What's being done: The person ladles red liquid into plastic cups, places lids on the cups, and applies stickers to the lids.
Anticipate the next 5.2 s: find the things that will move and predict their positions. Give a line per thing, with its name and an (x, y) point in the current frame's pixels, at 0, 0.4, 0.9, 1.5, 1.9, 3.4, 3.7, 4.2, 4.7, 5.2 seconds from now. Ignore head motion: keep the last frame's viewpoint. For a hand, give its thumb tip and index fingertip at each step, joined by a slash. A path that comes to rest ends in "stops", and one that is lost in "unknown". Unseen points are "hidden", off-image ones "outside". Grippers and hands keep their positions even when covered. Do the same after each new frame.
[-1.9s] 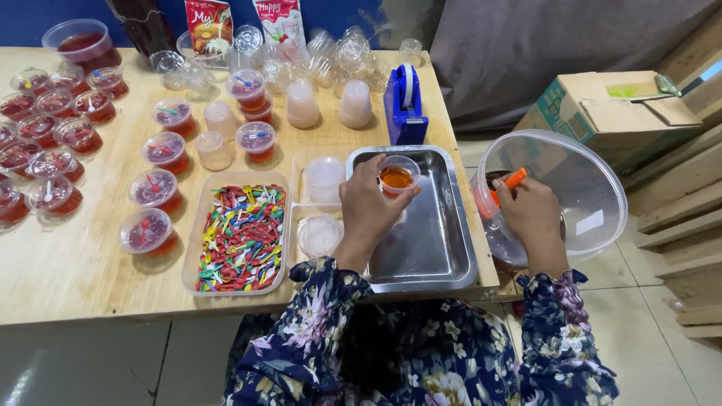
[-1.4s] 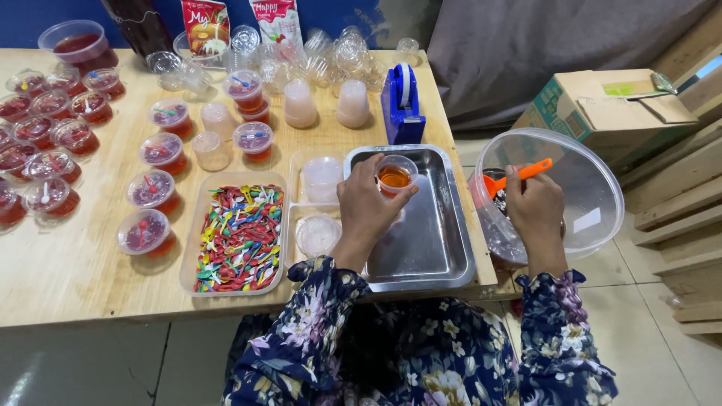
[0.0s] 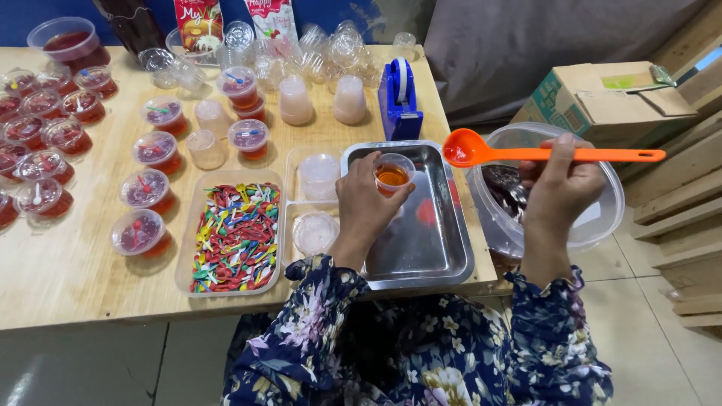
small clear plastic cup of red liquid: (393, 175) (390, 178) (391, 182) (387, 187) (362, 198) (362, 198) (362, 198) (375, 180) stops
orange plastic ladle: (541, 153) (462, 162) (442, 193) (424, 224) stops
clear round plastic lid: hidden hidden hidden hidden hidden (353, 183) (386, 173) (382, 178) stops
left hand: (412, 185)/(380, 154) (409, 189)/(380, 157) (406, 197)/(378, 163) (398, 203)/(380, 152) (351, 198)/(332, 168) (279, 212)/(271, 189) (353, 169)/(338, 137) (372, 178)/(352, 145) (376, 181)/(354, 144) (369, 177)/(356, 160)
right hand: (568, 135)/(546, 143) (470, 149)/(462, 157) (435, 197)/(434, 186) (456, 250)/(424, 229) (423, 228)/(400, 217) (347, 181)/(344, 169) (403, 165)/(402, 155) (394, 172)/(395, 160) (393, 171)/(395, 169) (392, 173)/(395, 171)

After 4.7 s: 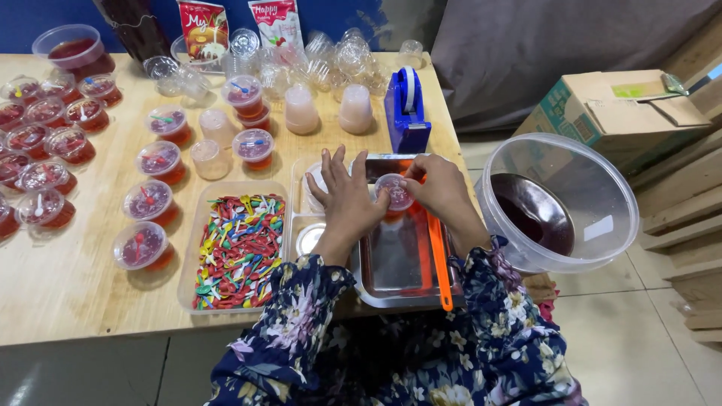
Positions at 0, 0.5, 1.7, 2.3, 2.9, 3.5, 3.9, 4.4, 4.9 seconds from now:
left hand: (386, 194)/(364, 155) (379, 189)/(366, 172) (382, 191)/(365, 172) (386, 180)/(360, 164) (385, 188)/(359, 155) (380, 179)/(358, 162) (391, 187)/(366, 161) (380, 188)/(357, 160) (381, 184)/(358, 161)

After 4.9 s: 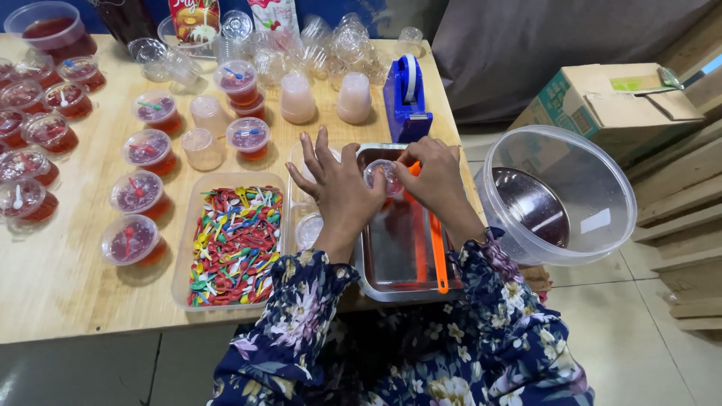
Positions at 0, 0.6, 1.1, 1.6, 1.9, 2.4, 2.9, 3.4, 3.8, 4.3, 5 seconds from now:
left hand: (380, 175)/(356, 151) (379, 177)/(356, 150) (375, 170)/(349, 151) (386, 183)/(357, 150) (377, 179)/(349, 149) (377, 173)/(356, 157) (378, 175)/(354, 153) (384, 149)/(370, 138) (403, 102)/(396, 109) (411, 103)/(390, 103) (404, 122)/(381, 115)
right hand: (395, 166)/(401, 168) (394, 170)/(399, 173) (386, 182)/(396, 186) (391, 170)/(397, 169) (394, 174)/(401, 178) (390, 176)/(401, 178) (389, 169)/(395, 170) (409, 145)/(410, 155) (420, 107)/(423, 110) (414, 101)/(416, 105) (410, 120)/(411, 122)

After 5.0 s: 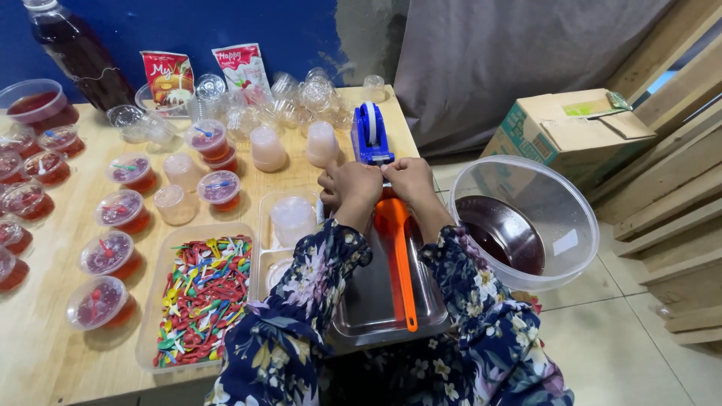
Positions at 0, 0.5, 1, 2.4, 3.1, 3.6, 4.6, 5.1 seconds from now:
strip of clear tape: (382, 166) (376, 168) (379, 166) (384, 179) (262, 244) (298, 229) (356, 205) (358, 202)
left hand: (374, 175)/(352, 169) (370, 173)/(354, 174) (370, 172)/(372, 175) (382, 181)/(377, 177) (225, 271)/(221, 252) (220, 282)/(213, 263) (345, 219)/(348, 215) (345, 227)/(349, 218)
right hand: (381, 172)/(383, 174) (381, 170)/(379, 171) (381, 170)/(380, 170) (397, 166)/(401, 169) (257, 250)/(264, 231) (233, 275)/(218, 248) (367, 215)/(372, 182) (360, 228)/(359, 198)

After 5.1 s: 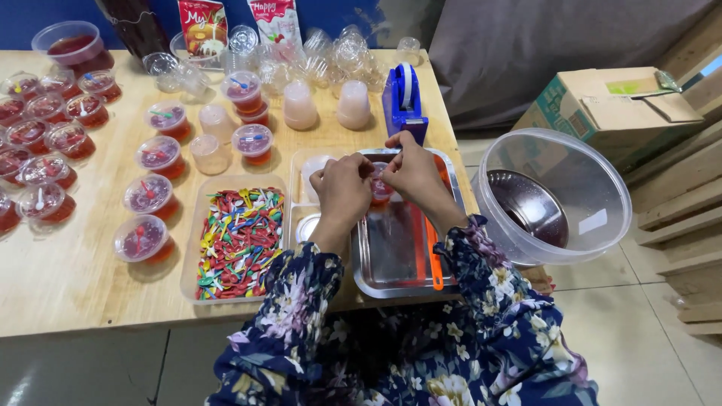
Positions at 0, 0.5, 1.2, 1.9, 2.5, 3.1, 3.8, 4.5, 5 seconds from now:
strip of clear tape: (382, 153) (378, 149) (369, 151) (374, 153) (373, 172) stops
left hand: (368, 178)/(372, 169) (366, 155)/(364, 155) (369, 160)/(367, 163) (366, 159)/(363, 161) (375, 185)/(365, 143) (370, 180)/(369, 160) (362, 178)/(367, 175) (373, 183)/(366, 171) (375, 183)/(367, 171)
right hand: (383, 179)/(384, 151) (387, 147)/(384, 144) (370, 153)/(372, 147) (382, 151)/(383, 150) (376, 170)/(376, 167) (384, 159)/(385, 156) (379, 186)/(381, 168) (375, 173)/(378, 166) (377, 167)/(379, 163)

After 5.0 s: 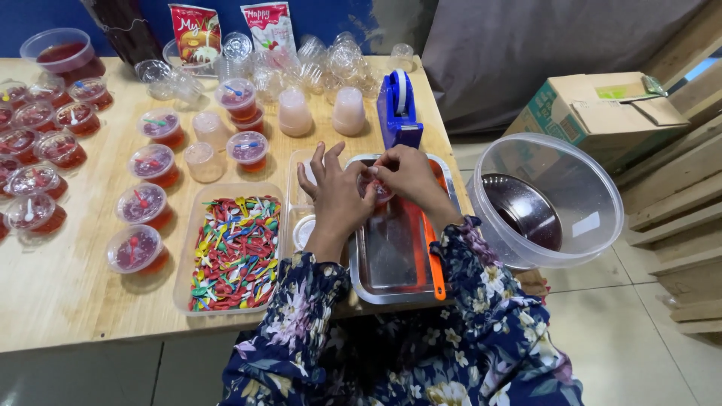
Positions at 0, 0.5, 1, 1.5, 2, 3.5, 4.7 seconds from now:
left hand: (372, 189)/(364, 176) (366, 187)/(367, 177) (370, 189)/(365, 174) (370, 189)/(364, 174) (371, 191)/(365, 174) (360, 182)/(364, 173) (324, 221)/(333, 192)
right hand: (374, 173)/(376, 168) (376, 194)/(375, 172) (375, 179)/(377, 169) (378, 168)/(380, 163) (375, 187)/(382, 181) (385, 173)/(385, 166) (385, 178)/(373, 175)

